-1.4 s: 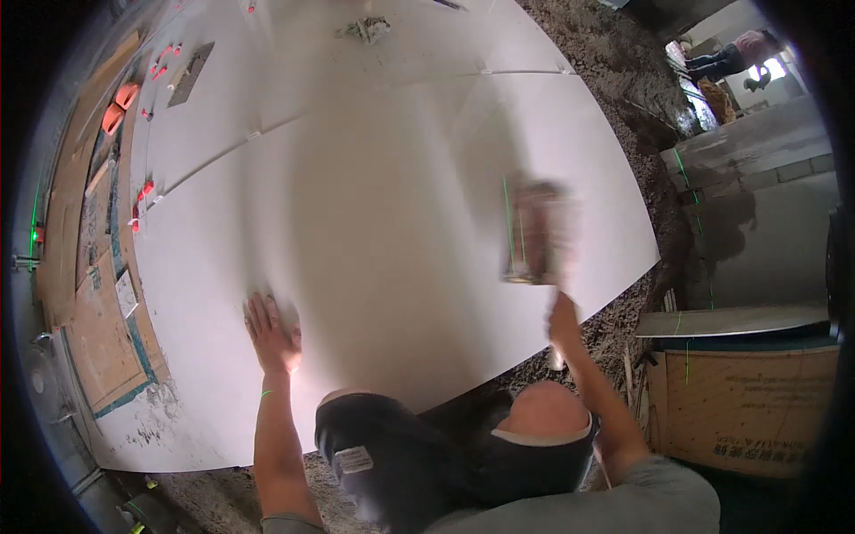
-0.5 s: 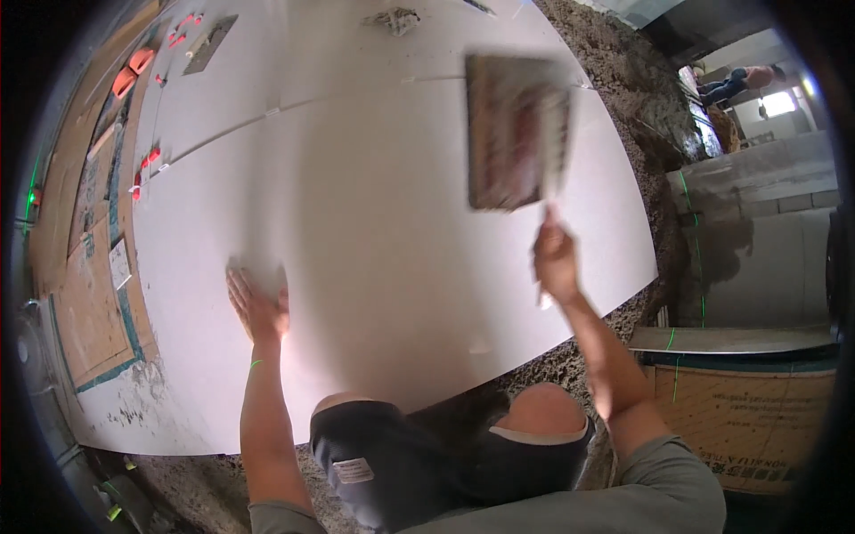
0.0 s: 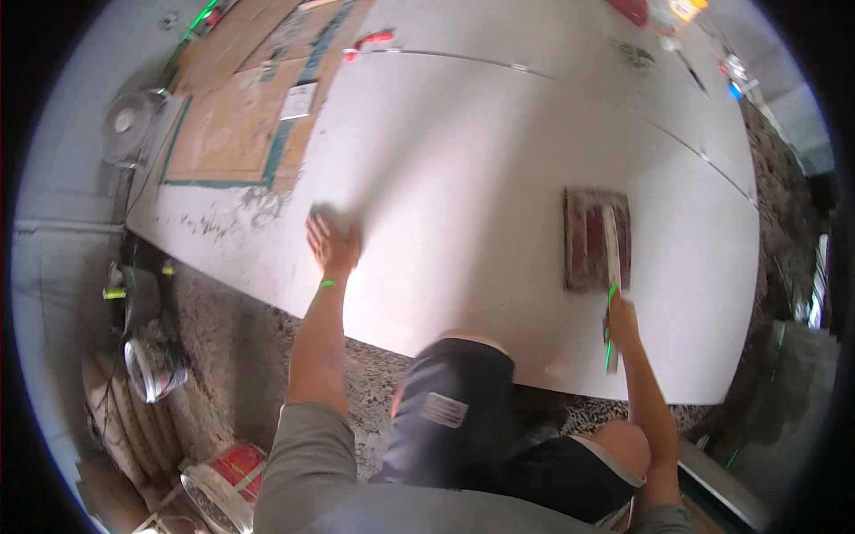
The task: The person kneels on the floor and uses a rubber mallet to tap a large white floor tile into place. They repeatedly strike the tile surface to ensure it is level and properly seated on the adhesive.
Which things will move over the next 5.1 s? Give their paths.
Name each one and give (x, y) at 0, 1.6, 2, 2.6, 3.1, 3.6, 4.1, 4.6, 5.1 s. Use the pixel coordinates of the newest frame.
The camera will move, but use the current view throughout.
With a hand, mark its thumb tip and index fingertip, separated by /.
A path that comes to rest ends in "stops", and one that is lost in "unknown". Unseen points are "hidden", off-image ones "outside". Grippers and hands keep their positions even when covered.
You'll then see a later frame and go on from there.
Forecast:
rectangular rubber tile beater with handle: (597, 240) (469, 184) (479, 149) (426, 101) (422, 123) (435, 208) (453, 247) (662, 273) (698, 293)
left hand: (355, 225)/(316, 218) (355, 220)/(316, 218) (353, 212)/(316, 211) (352, 214)/(314, 213) (350, 213)/(319, 212) (348, 212)/(318, 209) (360, 216)/(320, 207) (403, 262)/(366, 239) (450, 235)/(419, 207)
right hand: (612, 291)/(607, 315) (528, 209)/(547, 243) (507, 167)/(515, 194) (458, 87)/(470, 121) (477, 129)/(488, 161) (508, 235)/(530, 257) (493, 270)/(519, 279) (649, 353)/(633, 367) (690, 363)/(669, 363)

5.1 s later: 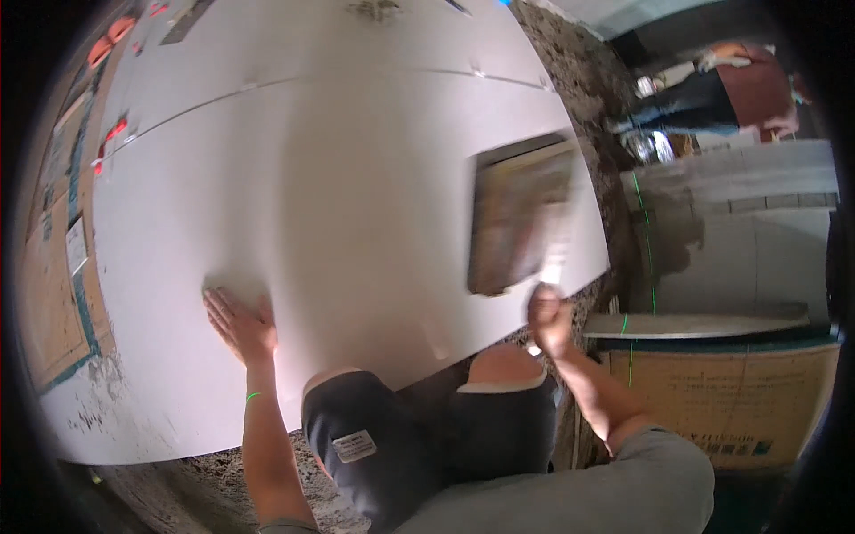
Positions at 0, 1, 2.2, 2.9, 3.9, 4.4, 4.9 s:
rectangular rubber tile beater with handle: (522, 216) (548, 252) (653, 183) (557, 162) (526, 125) (570, 187) (589, 224)
left hand: (257, 297)/(216, 288) (226, 287)/(194, 278) (395, 181)/(366, 165) (402, 171)/(373, 154) (414, 170)/(385, 153) (404, 167)/(375, 148) (391, 160)/(364, 142)
right hand: (550, 286)/(529, 293) (550, 302)/(542, 302) (654, 229)/(638, 240) (565, 176)/(559, 190) (539, 135)/(532, 152) (581, 195)/(567, 212) (600, 234)/(582, 249)

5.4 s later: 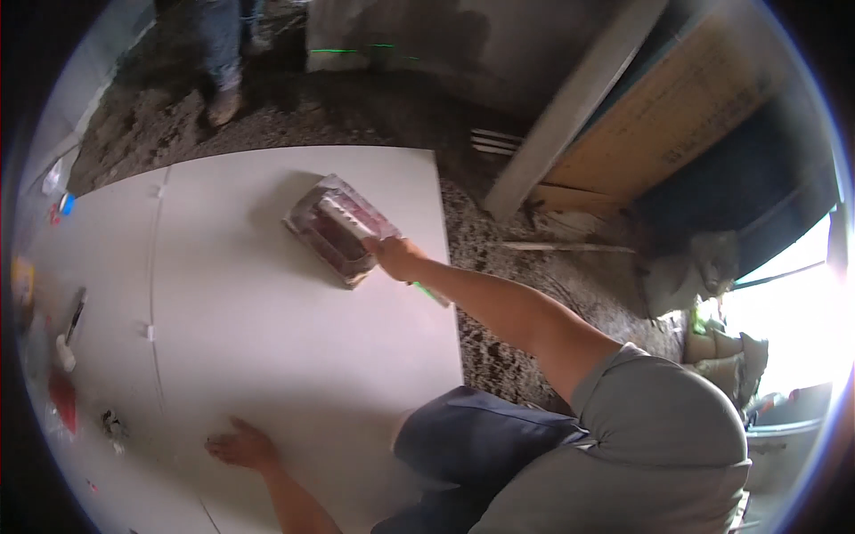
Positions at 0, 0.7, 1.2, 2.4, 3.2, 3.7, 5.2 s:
rectangular rubber tile beater with handle: (342, 228) (303, 132) (216, 167) (371, 208) (249, 153) (205, 161) (217, 380)
left hand: (235, 418)/(212, 438) (204, 401)/(172, 413) (203, 401)/(171, 413) (265, 416)/(244, 441) (277, 416)/(254, 441) (279, 415)/(254, 440) (277, 422)/(256, 440)
right hand: (370, 242)/(386, 258) (350, 176)/(359, 192) (259, 185)/(284, 193) (392, 205)/(401, 236) (297, 187)/(319, 204) (246, 189)/(271, 206) (243, 375)/(283, 365)

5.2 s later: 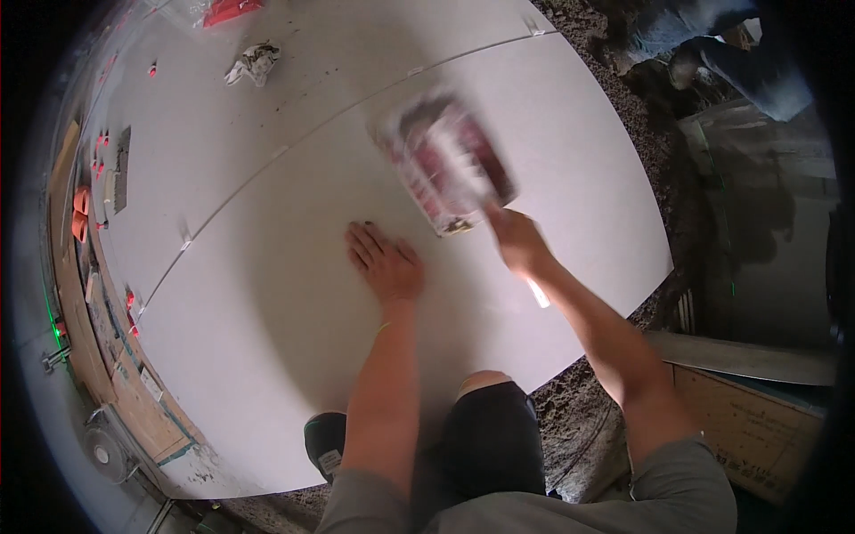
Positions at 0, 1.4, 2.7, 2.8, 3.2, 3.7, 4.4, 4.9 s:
rectangular rubber tile beater with handle: (448, 163) (594, 289) (549, 255) (546, 262) (565, 316) (498, 312) (620, 314) (536, 188)
left hand: (399, 240)/(363, 224) (354, 243)/(328, 227) (359, 266)/(327, 250) (360, 280)/(326, 261) (381, 346)/(343, 349) (394, 345)/(353, 349) (300, 373)/(260, 373) (301, 377)/(260, 377)
right hand: (482, 195)/(501, 231) (594, 339)/(578, 352) (544, 288)/(539, 284) (540, 295)/(537, 286) (587, 347)/(570, 365) (530, 346)/(532, 354) (560, 397)/(556, 387) (519, 338)/(518, 341)

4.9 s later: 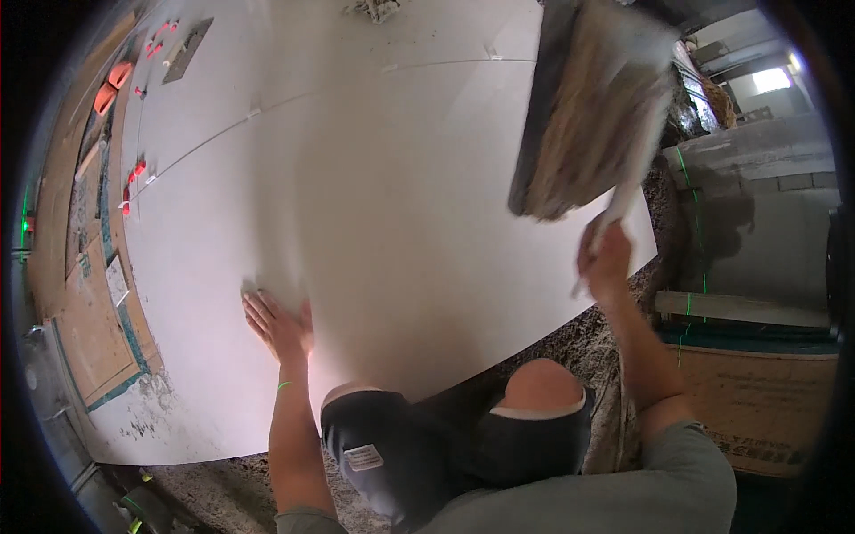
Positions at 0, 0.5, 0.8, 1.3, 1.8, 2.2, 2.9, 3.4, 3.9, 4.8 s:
rectangular rubber tile beater with handle: (594, 109) (505, 45) (389, 88) (371, 149) (348, 235) (375, 309) (310, 331) (281, 355) (291, 350) (551, 177)
left hand: (305, 302)/(258, 292) (304, 302)/(257, 291) (305, 302)/(257, 292) (307, 301)/(260, 291) (281, 387)/(244, 391) (286, 387)/(249, 391) (282, 388)/(251, 387) (273, 412)/(248, 424) (274, 414)/(248, 425) (254, 416)/(237, 429)
right hand: (575, 218)/(565, 235) (524, 135)/(514, 169) (443, 85)/(463, 123) (411, 186)/(418, 190) (399, 238)/(432, 260) (426, 319)/(447, 307) (355, 328)/(384, 322) (333, 373)/(356, 359) (337, 369)/(359, 343) (569, 258)/(559, 271)

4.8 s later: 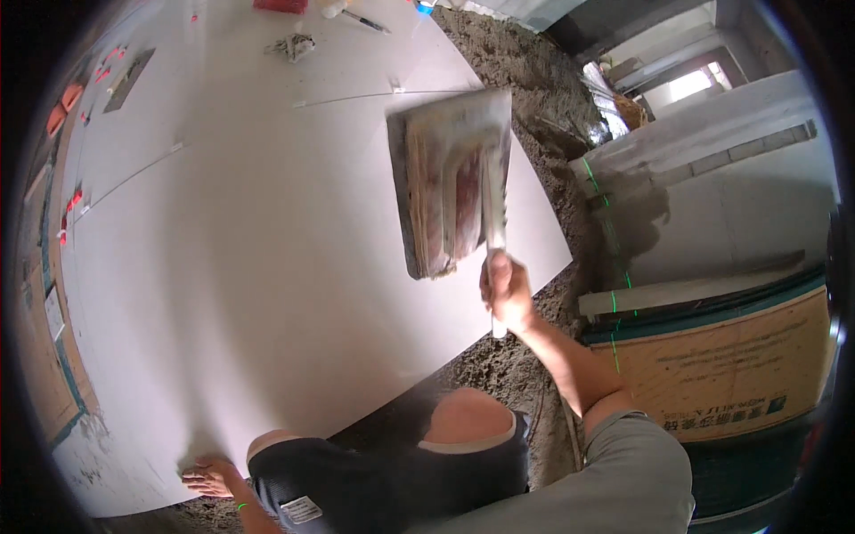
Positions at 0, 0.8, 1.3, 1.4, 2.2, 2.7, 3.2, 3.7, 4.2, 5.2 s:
rectangular rubber tile beater with handle: (452, 184) (462, 131) (518, 100) (571, 94) (497, 108) (495, 107) (482, 113) (574, 228) (581, 224) (419, 170)
left hand: (196, 458)/(182, 473) (282, 243)/(245, 248) (277, 253)/(243, 252) (277, 253)/(243, 253) (278, 255)/(245, 252) (277, 259)/(244, 257) (276, 255)/(242, 249) (269, 251)/(238, 246) (272, 248)/(241, 244) (221, 268)/(191, 250)
right hand: (476, 255)/(470, 273) (504, 152)/(496, 180) (547, 131)/(544, 151) (569, 140)/(560, 160) (522, 117)/(517, 134) (523, 114)/(518, 132) (513, 124)/(510, 144) (591, 248)/(578, 263) (598, 257)/(588, 266) (479, 217)/(479, 241)

